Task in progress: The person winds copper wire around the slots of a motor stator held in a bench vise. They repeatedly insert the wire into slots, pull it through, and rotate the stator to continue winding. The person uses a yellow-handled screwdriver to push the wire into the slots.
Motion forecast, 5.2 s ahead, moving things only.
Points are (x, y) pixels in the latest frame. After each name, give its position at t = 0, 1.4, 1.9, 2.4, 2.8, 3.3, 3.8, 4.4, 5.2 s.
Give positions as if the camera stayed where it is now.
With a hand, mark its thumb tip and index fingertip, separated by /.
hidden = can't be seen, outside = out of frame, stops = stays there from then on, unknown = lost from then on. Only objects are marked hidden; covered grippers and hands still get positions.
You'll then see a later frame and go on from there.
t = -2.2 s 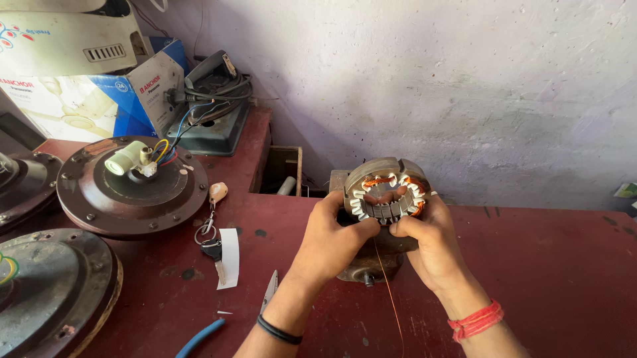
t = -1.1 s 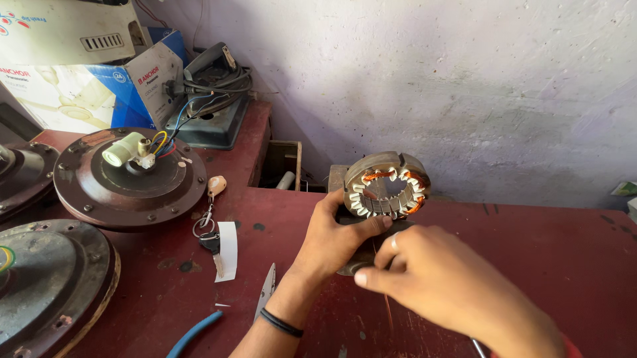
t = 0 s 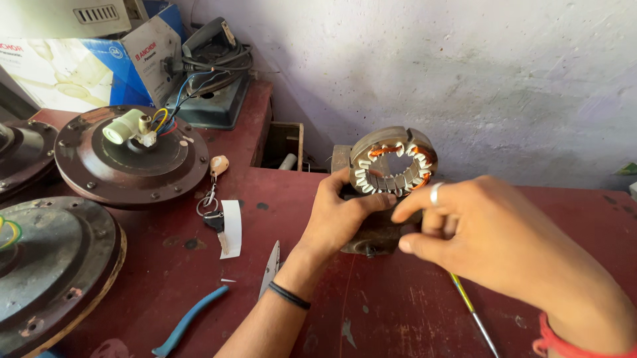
thin copper wire: hidden (367, 212) (372, 219) (394, 303) (374, 296) (379, 290) (379, 280) (372, 284) (374, 212)
left hand: (389, 200)/(384, 183) (384, 231)/(334, 166) (364, 278)/(358, 288) (416, 267)/(375, 296) (399, 221)/(379, 260) (397, 195)/(387, 232) (397, 190)/(391, 227) (392, 204)/(382, 245) (384, 223)/(367, 260)
right hand: (406, 251)/(398, 226) (388, 222)/(368, 194) (385, 224)/(374, 204) (395, 209)/(389, 217) (403, 211)/(406, 223) (420, 201)/(399, 163) (418, 196)/(404, 169) (399, 198)/(387, 169) (395, 201)/(382, 175)

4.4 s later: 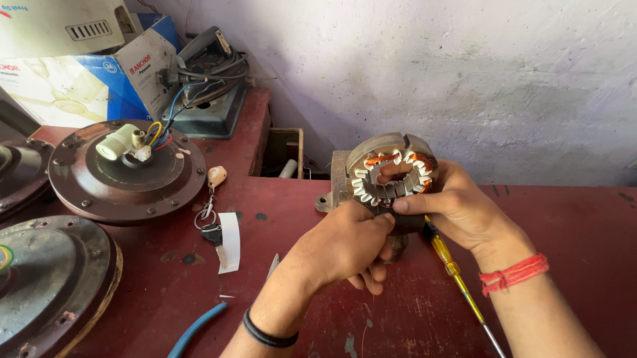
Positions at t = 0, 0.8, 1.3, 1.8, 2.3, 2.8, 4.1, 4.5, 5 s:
thin copper wire: (373, 298) (374, 223) (371, 226) (374, 284) (366, 274) (366, 271) hidden hidden hidden
left hand: (391, 212)/(382, 256) (384, 233)/(367, 272) (385, 249)/(364, 291) (382, 199)/(374, 170) (381, 203)/(380, 169) (377, 198)/(374, 173) (397, 207)/(399, 173) (407, 209)/(404, 176) (405, 210)/(398, 175)
right hand: (398, 206)/(385, 176) (395, 209)/(380, 182) (394, 212)/(378, 184) (404, 204)/(386, 180) (401, 200)/(387, 176) (406, 201)/(390, 178) (423, 207)/(421, 194) (433, 209)/(424, 179) (430, 210)/(423, 188)

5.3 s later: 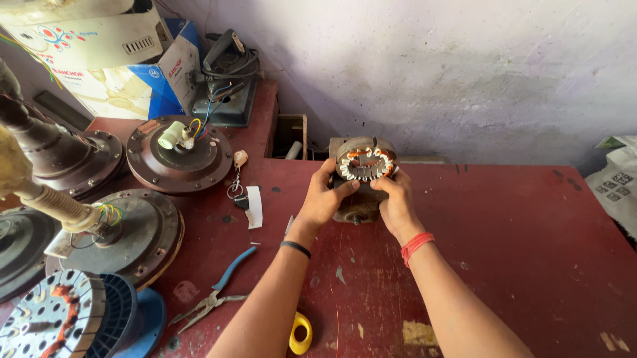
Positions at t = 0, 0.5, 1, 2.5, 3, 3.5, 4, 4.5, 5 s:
thin copper wire: hidden (335, 323) (339, 266) (296, 286) (297, 285) (296, 288) (344, 223) hidden hidden
left hand: (357, 184)/(355, 164) (353, 210)/(330, 175) (322, 312)/(331, 308) (356, 185)/(350, 160) (354, 187)/(352, 161) (356, 187)/(350, 156) (355, 188)/(351, 166) (357, 188)/(353, 167) (354, 189)/(342, 157)
right hand: (376, 183)/(373, 170) (373, 185)/(368, 171) (370, 186)/(370, 178) (368, 185)/(365, 170) (366, 186)/(362, 172) (372, 193)/(385, 181) (336, 226)/(328, 235) (337, 302)/(340, 291) (363, 191)/(386, 148)

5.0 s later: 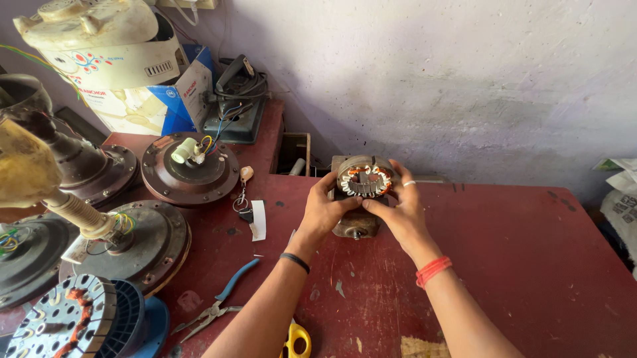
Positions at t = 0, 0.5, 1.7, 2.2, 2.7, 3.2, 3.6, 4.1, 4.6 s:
thin copper wire: hidden hidden hidden (338, 247) (325, 267) (330, 309) (322, 302) (321, 305) (336, 287)
left hand: (360, 199)/(350, 170) (360, 197)/(357, 169) (356, 198)/(354, 173) (347, 263)/(339, 238) (325, 289)/(329, 297) (344, 219)/(349, 227) (350, 190)/(355, 205) (358, 200)/(360, 222) (356, 190)/(363, 206)
right hand: (368, 202)/(391, 163) (372, 197)/(383, 170) (373, 196)/(380, 173) (370, 217)/(376, 202) (353, 217)/(356, 207) (360, 205)/(363, 205) (366, 202)/(369, 201) (382, 207)/(400, 175) (378, 188)/(369, 165)

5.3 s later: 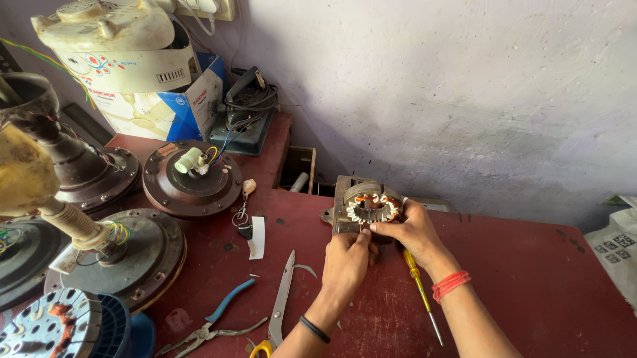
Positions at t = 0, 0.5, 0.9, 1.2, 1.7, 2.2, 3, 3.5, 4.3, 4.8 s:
thin copper wire: (366, 244) (368, 235) (364, 232) (362, 232) (363, 237) (321, 299) (366, 227) (366, 234) (351, 293) (364, 233)
left hand: (363, 228)/(372, 254) (368, 226)/(372, 254) (365, 228)/(370, 257) (361, 234)/(364, 263) (360, 244)/(359, 270) (370, 224)/(364, 196) (370, 230)/(345, 215) (370, 239)/(368, 252) (375, 232)/(376, 253) (367, 241)/(364, 259)

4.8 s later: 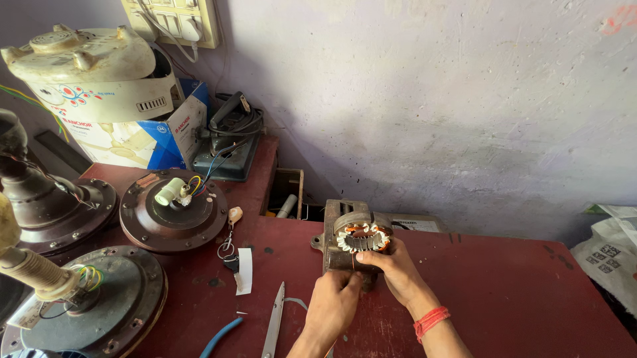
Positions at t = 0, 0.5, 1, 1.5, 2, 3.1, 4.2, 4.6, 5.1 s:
thin copper wire: (353, 265) (351, 269) (368, 301) (360, 306) (357, 307) (355, 316) hidden hidden hidden
left hand: (357, 273)/(355, 292) (347, 294)/(334, 297) (360, 261)/(357, 231) (355, 256)/(356, 237) (355, 255)/(356, 230) (354, 254)/(355, 233) (357, 255)/(356, 238) stops
right hand: (361, 257)/(356, 239) (365, 256)/(359, 243) (367, 256)/(367, 239) (367, 256)/(368, 237) (372, 255)/(368, 240) (373, 255)/(374, 245) unknown

